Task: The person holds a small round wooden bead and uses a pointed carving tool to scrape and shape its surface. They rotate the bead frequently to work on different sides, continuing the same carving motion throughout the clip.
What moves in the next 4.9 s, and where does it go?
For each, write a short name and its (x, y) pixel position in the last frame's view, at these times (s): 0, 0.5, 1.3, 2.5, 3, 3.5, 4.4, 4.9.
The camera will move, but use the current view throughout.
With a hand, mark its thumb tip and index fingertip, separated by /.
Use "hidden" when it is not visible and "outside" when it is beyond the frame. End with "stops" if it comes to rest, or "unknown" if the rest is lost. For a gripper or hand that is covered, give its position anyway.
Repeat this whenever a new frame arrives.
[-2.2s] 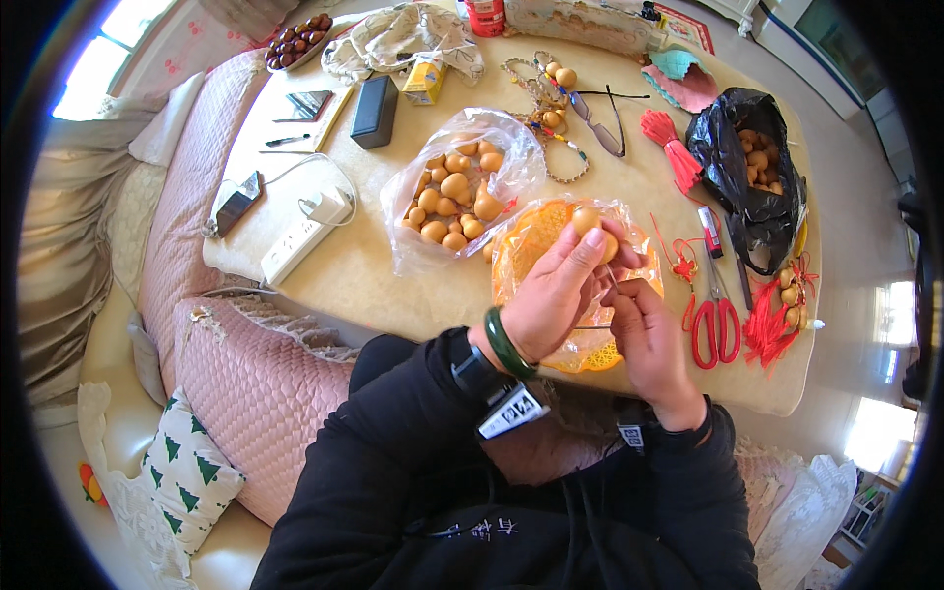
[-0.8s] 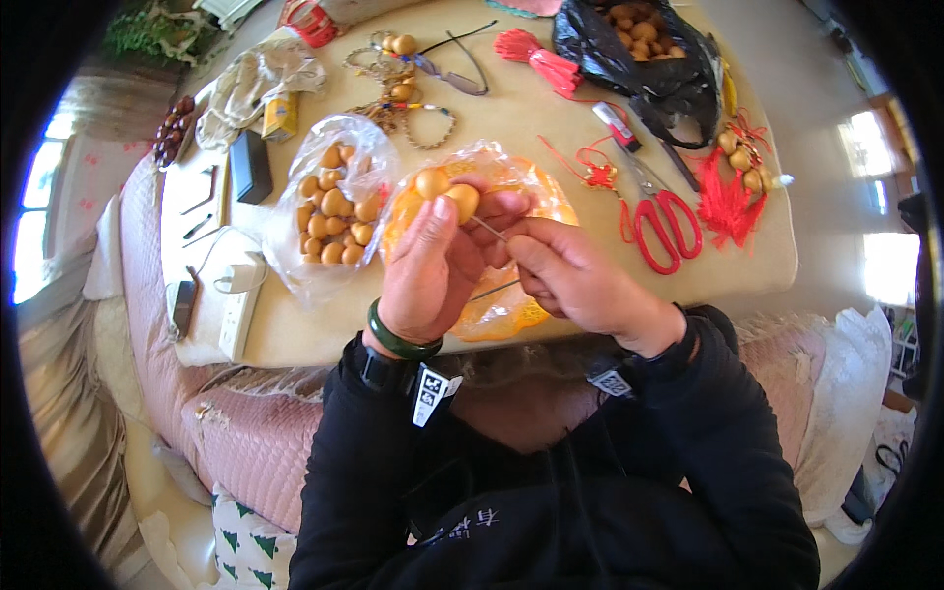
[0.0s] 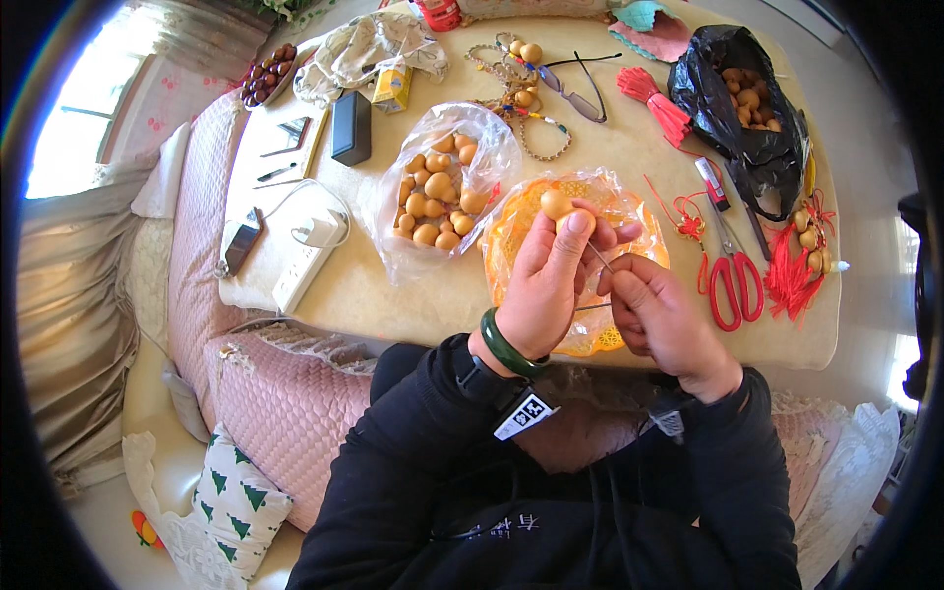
small tan gourd-shaped bead: (565, 211) (572, 214) (568, 211) (559, 213) (560, 212) (559, 212) (551, 218) (552, 228)
left hand: (571, 215)/(599, 216) (576, 226)/(604, 217) (574, 217)/(603, 215) (572, 220)/(601, 214) (570, 220)/(598, 212) (567, 216)/(594, 212) (532, 200)/(562, 197) (541, 208)/(566, 212)
right hand: (619, 271)/(607, 286) (622, 277)/(609, 301) (618, 274)/(605, 288) (615, 280)/(605, 291) (613, 279)/(609, 281) (606, 281)/(605, 279) (611, 278)/(610, 256) (604, 278)/(591, 261)

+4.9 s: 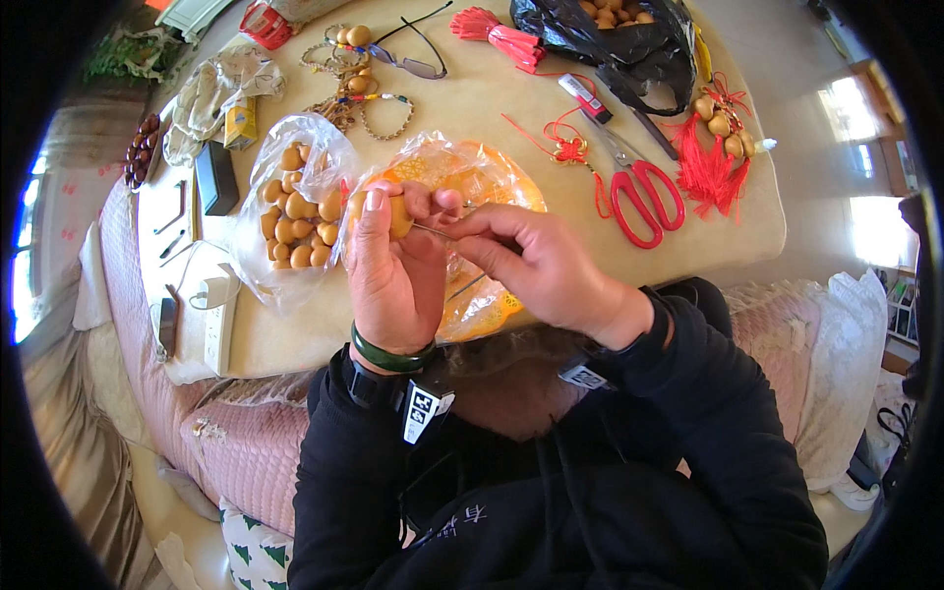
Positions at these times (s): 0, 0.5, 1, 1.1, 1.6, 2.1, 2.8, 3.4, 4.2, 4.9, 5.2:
left hand: (369, 198)/(395, 191) (369, 200)/(393, 194) (371, 201)/(396, 196) (369, 205)/(393, 197) (349, 194)/(376, 192) (366, 198)/(390, 195) (361, 198)/(383, 193) (363, 196)/(388, 205) (362, 191)/(387, 188) (364, 205)/(390, 195) (368, 192)/(391, 182)
right hand: (464, 244)/(449, 229) (458, 255)/(447, 231) (459, 249)/(445, 238) (470, 247)/(453, 248) (469, 252)/(460, 225) (458, 257)/(448, 227) (456, 260)/(450, 248) (450, 249)/(445, 236) (458, 247)/(457, 235) (469, 252)/(464, 250) (459, 246)/(460, 225)

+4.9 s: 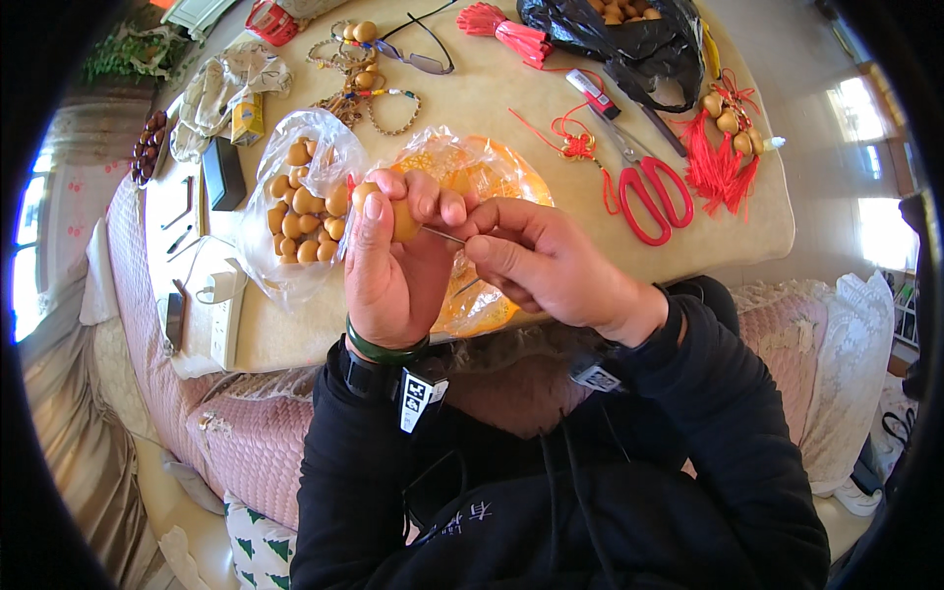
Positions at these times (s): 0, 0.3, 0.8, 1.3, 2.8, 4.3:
small tan gourd-shaped bead: (391, 212) (400, 202) (402, 209) (415, 217) (403, 215) (408, 230)
left hand: (370, 199)/(395, 190) (374, 186)/(397, 177) (378, 191)/(401, 187) (388, 197)/(409, 198) (372, 197)/(401, 193) (412, 216)/(430, 220)
right hand: (475, 247)/(470, 245) (465, 241)/(466, 220) (466, 245)/(467, 236) (465, 244)/(464, 236) (466, 253)/(448, 232) (502, 263)/(472, 246)

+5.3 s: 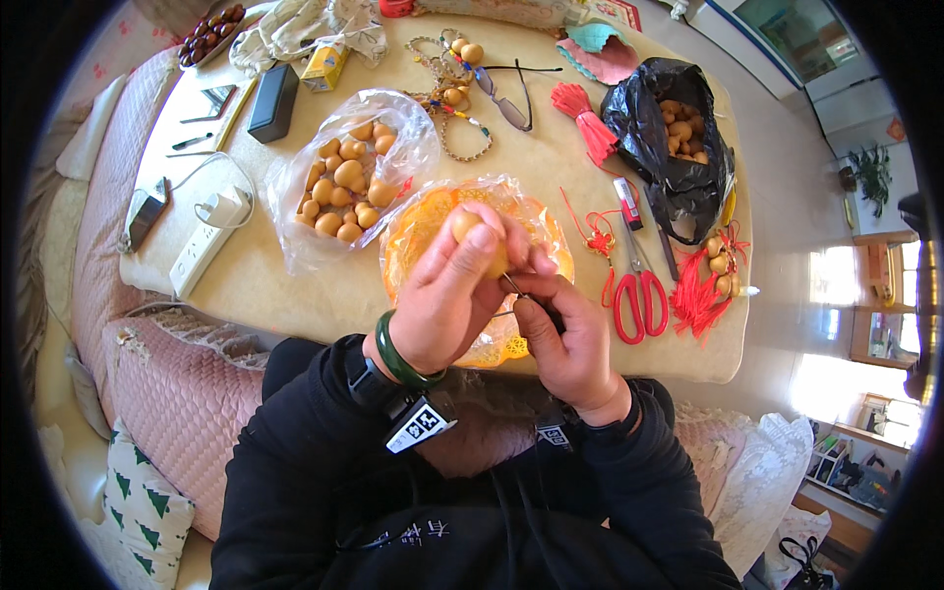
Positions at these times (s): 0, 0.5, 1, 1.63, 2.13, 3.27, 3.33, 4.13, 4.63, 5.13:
small tan gourd-shaped bead: (478, 240) (482, 251) (477, 245) (470, 237) (467, 240) stops
left hand: (482, 226)/(498, 235) (487, 234)/(498, 247) (481, 231)/(495, 246) (457, 210)/(478, 223) (453, 211)/(477, 226) (448, 208)/(473, 220) stops
right hand: (517, 302)/(505, 278) (520, 309)/(506, 279) (516, 308)/(504, 283) (511, 299)/(495, 279) (512, 302)/(503, 275) (507, 296)/(492, 284) (511, 307)/(485, 304) (505, 308)/(488, 301) (513, 305)/(493, 314) (503, 308)/(487, 308)

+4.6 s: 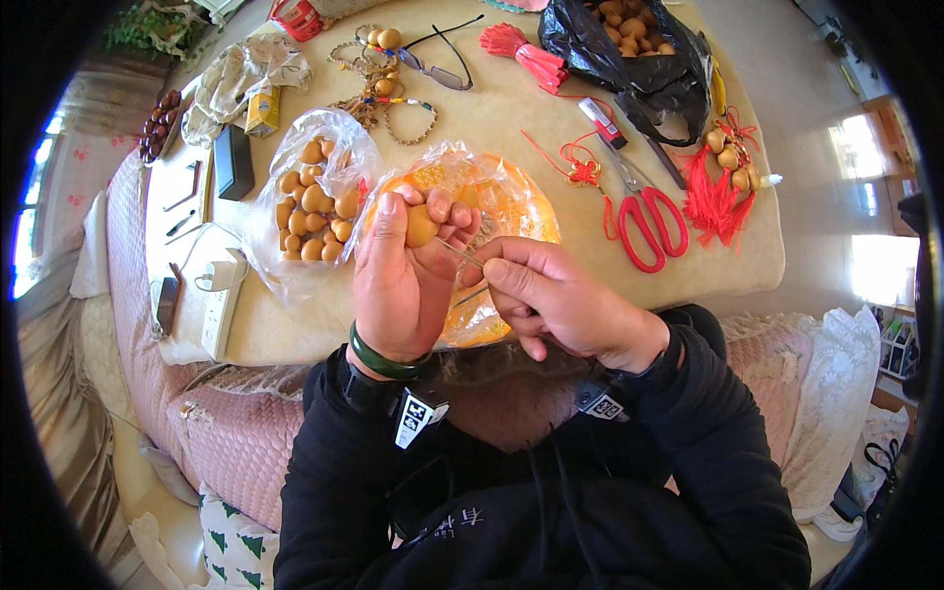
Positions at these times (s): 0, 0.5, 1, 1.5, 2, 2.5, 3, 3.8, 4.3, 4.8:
small tan gourd-shaped bead: (410, 223) (409, 226) (410, 226) (413, 227) (412, 229) (413, 230) (415, 231) (433, 240) (429, 259) (426, 255)
black-handled pointed carving tool: (482, 265) (480, 265) (477, 265) (478, 266) (479, 264) (477, 270) (477, 270) (479, 270) (502, 284) (523, 270)
left hand: (383, 197)/(411, 198) (386, 203)/(411, 204) (386, 203)/(418, 209) (391, 203)/(420, 208) (387, 205)/(417, 203) (386, 206)/(417, 207) (390, 208)/(419, 212) (414, 223)/(439, 222) (436, 254)/(454, 246) (455, 255)/(455, 241)
right hand: (488, 274)/(473, 288) (482, 279)/(470, 282) (481, 280)/(468, 268) (473, 285)/(470, 260) (481, 269)/(470, 258) (484, 283)/(468, 286) (490, 272)/(475, 286) (496, 280)/(477, 293) (507, 288)/(503, 301) (492, 278)/(480, 232)

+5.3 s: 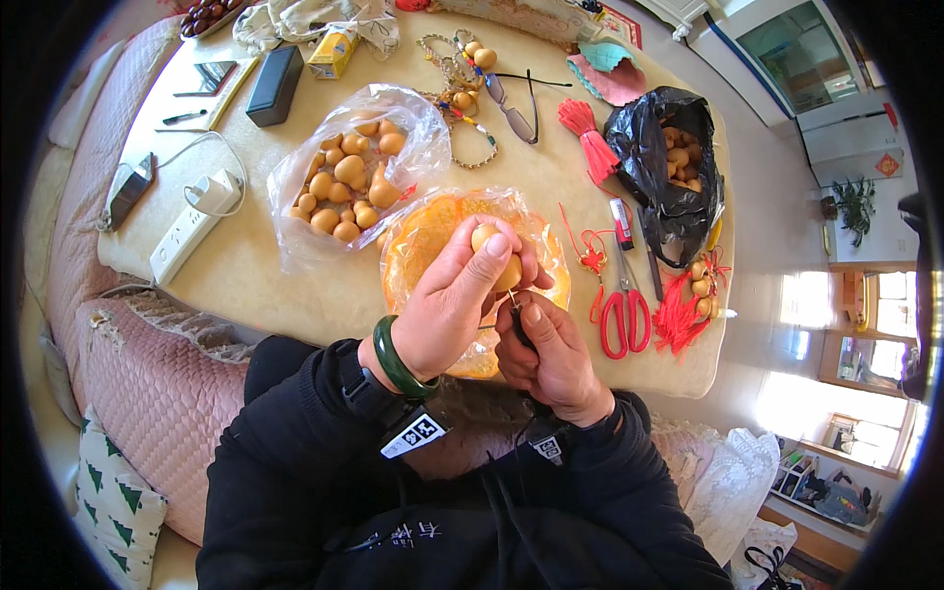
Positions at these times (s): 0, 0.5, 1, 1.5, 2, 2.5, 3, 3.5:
small tan gourd-shaped bead: (496, 254) (502, 259) (493, 256) (470, 244) (479, 248) stops
left hand: (498, 237)/(517, 249) (509, 256)/(525, 258) (493, 241)/(510, 250) (462, 215)/(482, 230) (469, 221)/(489, 237) (463, 223)/(487, 243) (465, 224)/(486, 241) (469, 223)/(489, 235)
right hand: (533, 300)/(499, 324) (531, 313)/(506, 292) (520, 322)/(494, 307) (517, 314)/(488, 312) (518, 315)/(494, 319) (512, 325)/(500, 334) (510, 324)/(506, 322) (506, 318)/(496, 319)

